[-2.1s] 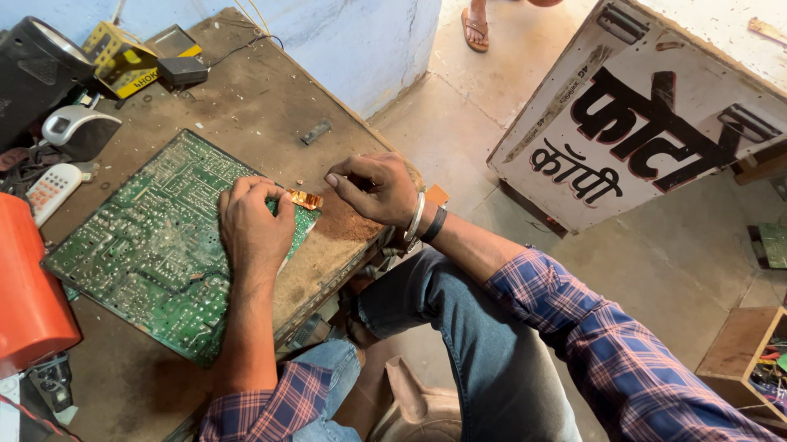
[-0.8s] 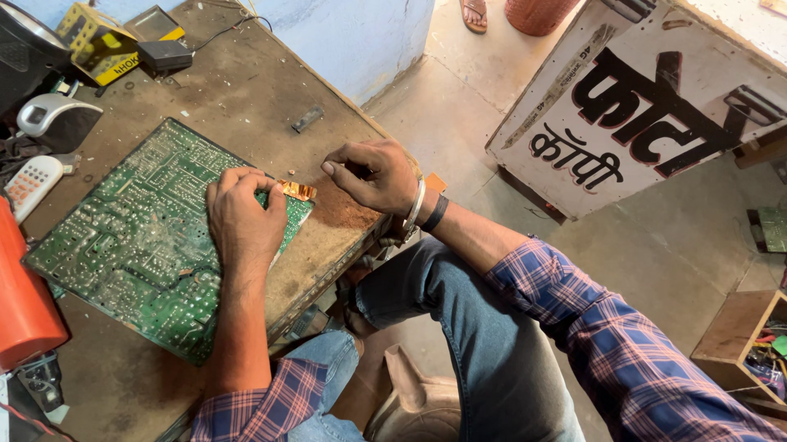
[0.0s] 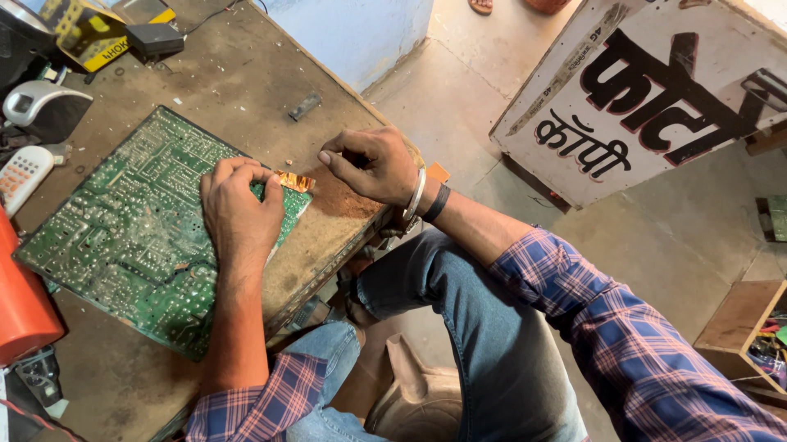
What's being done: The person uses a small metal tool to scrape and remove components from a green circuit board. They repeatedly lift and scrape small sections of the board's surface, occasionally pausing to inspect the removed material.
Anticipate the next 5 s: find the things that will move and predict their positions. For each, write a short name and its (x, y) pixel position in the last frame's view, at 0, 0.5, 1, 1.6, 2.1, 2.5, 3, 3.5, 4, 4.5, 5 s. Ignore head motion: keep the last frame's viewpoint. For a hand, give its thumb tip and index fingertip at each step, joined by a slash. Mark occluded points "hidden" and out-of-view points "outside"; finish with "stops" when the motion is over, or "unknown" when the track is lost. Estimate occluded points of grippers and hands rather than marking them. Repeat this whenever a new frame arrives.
right hand: (325, 157)/(330, 156) (325, 157)/(332, 157) (326, 158)/(331, 158) (329, 156)/(334, 157) (328, 158)/(331, 158) (328, 157)/(332, 157) (328, 156)/(331, 156) (327, 156)/(331, 157) (321, 165)/(314, 147) (321, 167)/(317, 155) (317, 168)/(309, 150)

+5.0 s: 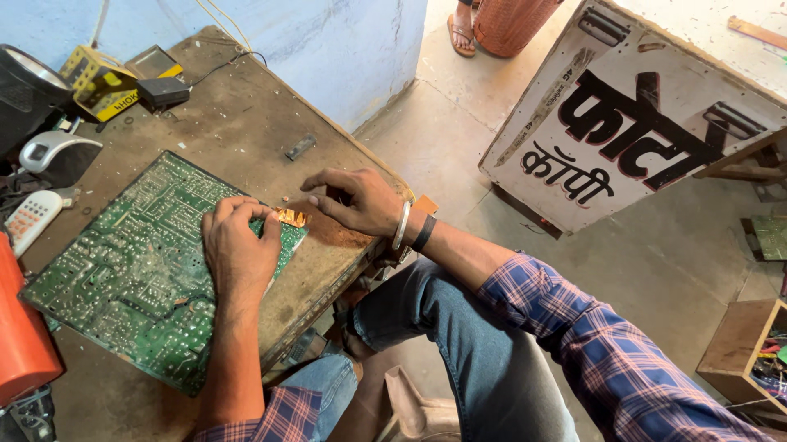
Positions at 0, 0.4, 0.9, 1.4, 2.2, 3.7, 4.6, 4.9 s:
left hand: (275, 217)/(269, 219) (279, 218)/(270, 217) (278, 219)/(272, 221) (276, 215)/(271, 217) (276, 218)/(270, 220) (280, 220)/(272, 218) (278, 218)/(271, 198) (290, 224)/(281, 214)
right hand: (314, 202)/(307, 185) (302, 223)/(285, 189) (303, 245)/(291, 205) (301, 227)/(294, 209) (305, 233)/(295, 208) (306, 233)/(298, 211) (306, 212)/(298, 204) (306, 215)/(299, 206)

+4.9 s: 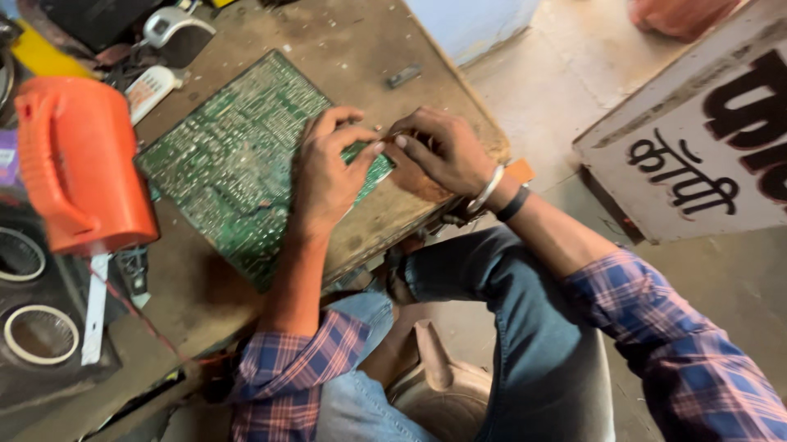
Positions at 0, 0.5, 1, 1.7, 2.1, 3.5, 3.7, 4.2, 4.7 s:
small shiny copper-colored metal blade: (386, 136) hidden hidden hidden hidden hidden hidden hidden (369, 154)
left hand: (380, 151)/(372, 138) (385, 172)/(356, 105) (392, 199)/(370, 135) (380, 201)/(367, 151) (381, 204)/(365, 153) (382, 204)/(362, 144) (380, 201)/(358, 143) (391, 192)/(373, 132) (374, 167)/(365, 144)
right hand: (399, 145)/(393, 134) (396, 144)/(394, 131) (392, 171)/(382, 161) (385, 186)/(372, 168) (386, 183)/(373, 166) (381, 168)/(373, 156) (379, 167)/(370, 156) (379, 167)/(369, 154) (383, 158)/(379, 154)

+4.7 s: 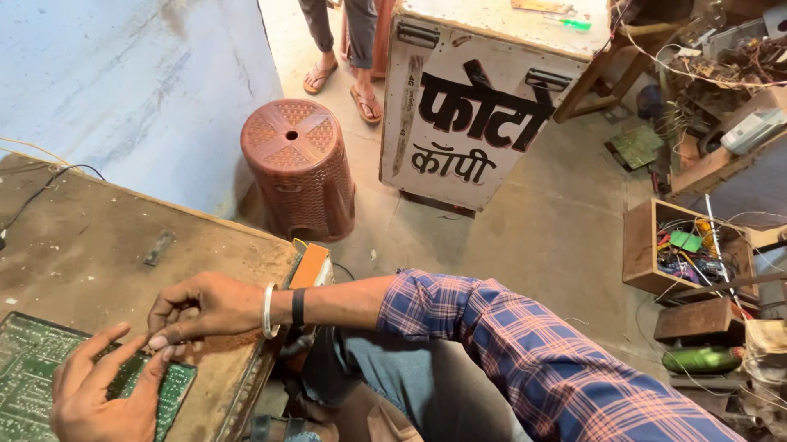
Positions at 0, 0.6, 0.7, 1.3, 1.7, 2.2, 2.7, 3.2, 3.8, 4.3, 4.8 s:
small shiny copper-colored metal blade: (150, 346) (161, 325) (172, 316) (172, 328) (153, 352) (169, 342) (170, 342) (167, 337) (155, 342) (147, 341) hidden
left hand: (166, 352)/(141, 340) (151, 344)/(132, 347) (155, 339)/(136, 343) (164, 335)/(152, 339) (143, 349)/(137, 346) (163, 347)/(159, 341) (170, 350)/(123, 310) (163, 347)/(153, 345) (140, 349)/(132, 346) (146, 343)/(138, 336) (131, 337)/(61, 334)
right hand: (165, 342)/(164, 337) (180, 334)/(154, 315) (181, 329)/(142, 308) (179, 338)/(147, 311) (175, 343)/(149, 332) (182, 340)/(175, 334) (187, 344)/(170, 322) (189, 338)/(189, 328) (178, 338)/(163, 332) (161, 343)/(143, 339) (159, 342)/(162, 327)

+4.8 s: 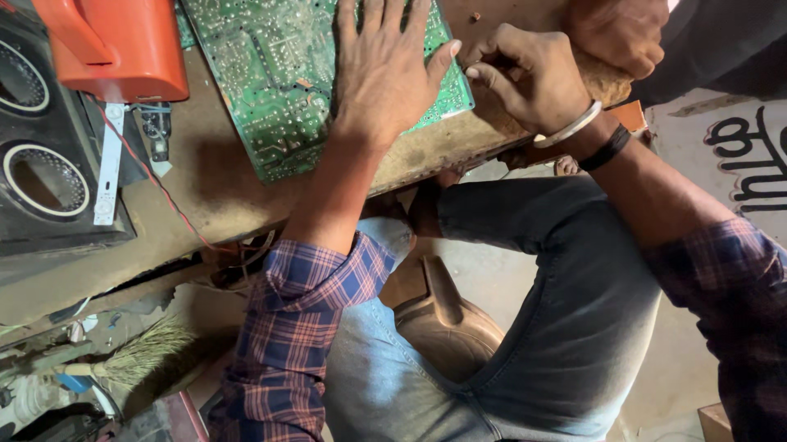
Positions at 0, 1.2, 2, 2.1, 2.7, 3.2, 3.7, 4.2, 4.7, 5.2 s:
small shiny copper-colored metal blade: hidden hidden (457, 73) (455, 68) hidden hidden hidden (445, 41) (449, 45) (449, 54)
left hand: (457, 42)/outside (456, 44)/outside (454, 54)/outside (452, 56)/outside (439, 58)/outside (435, 57)/outside (440, 62)/outside (439, 59)/outside stops
right hand: (470, 71)/(487, 60) (485, 74)/(480, 70) (471, 81)/(466, 65) (470, 78)/(466, 65) (466, 71)/(466, 56) (467, 66)/(465, 55) (470, 38)/(468, 36) (466, 56)/(455, 33) (458, 61)/(455, 39) (459, 59)/(459, 50)

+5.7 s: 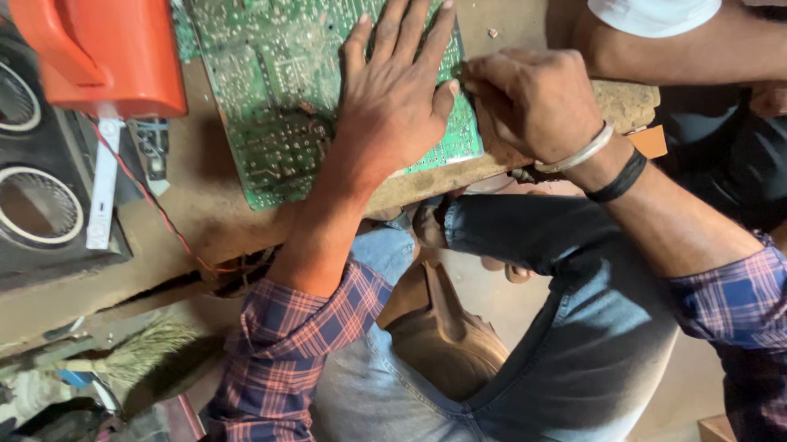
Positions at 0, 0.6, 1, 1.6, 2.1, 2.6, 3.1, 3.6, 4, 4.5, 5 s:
small shiny copper-colored metal blade: (460, 74) hidden hidden hidden hidden hidden (468, 55) (470, 60) stops
left hand: (449, 83)/(444, 2) (448, 131)/(429, 11) (457, 167)/(446, 16) (466, 162)/(438, 4) (485, 165)/(454, 29) (494, 151)/(455, 7) (495, 149)/(450, 3) (493, 148)/(450, 7) (494, 147)/(448, 4) (491, 145)/(449, 4) (490, 152)/(447, 13)
right hand: (480, 90)/(477, 76) (550, 69)/(540, 74) (470, 85)/(462, 86) (465, 51)/(457, 63) (481, 62)/(480, 54) (502, 78)/(514, 67) (480, 61)/(493, 42) (479, 66)/(494, 57) (480, 75)/(493, 62) (476, 75)/(494, 62) (474, 77)/(491, 64)

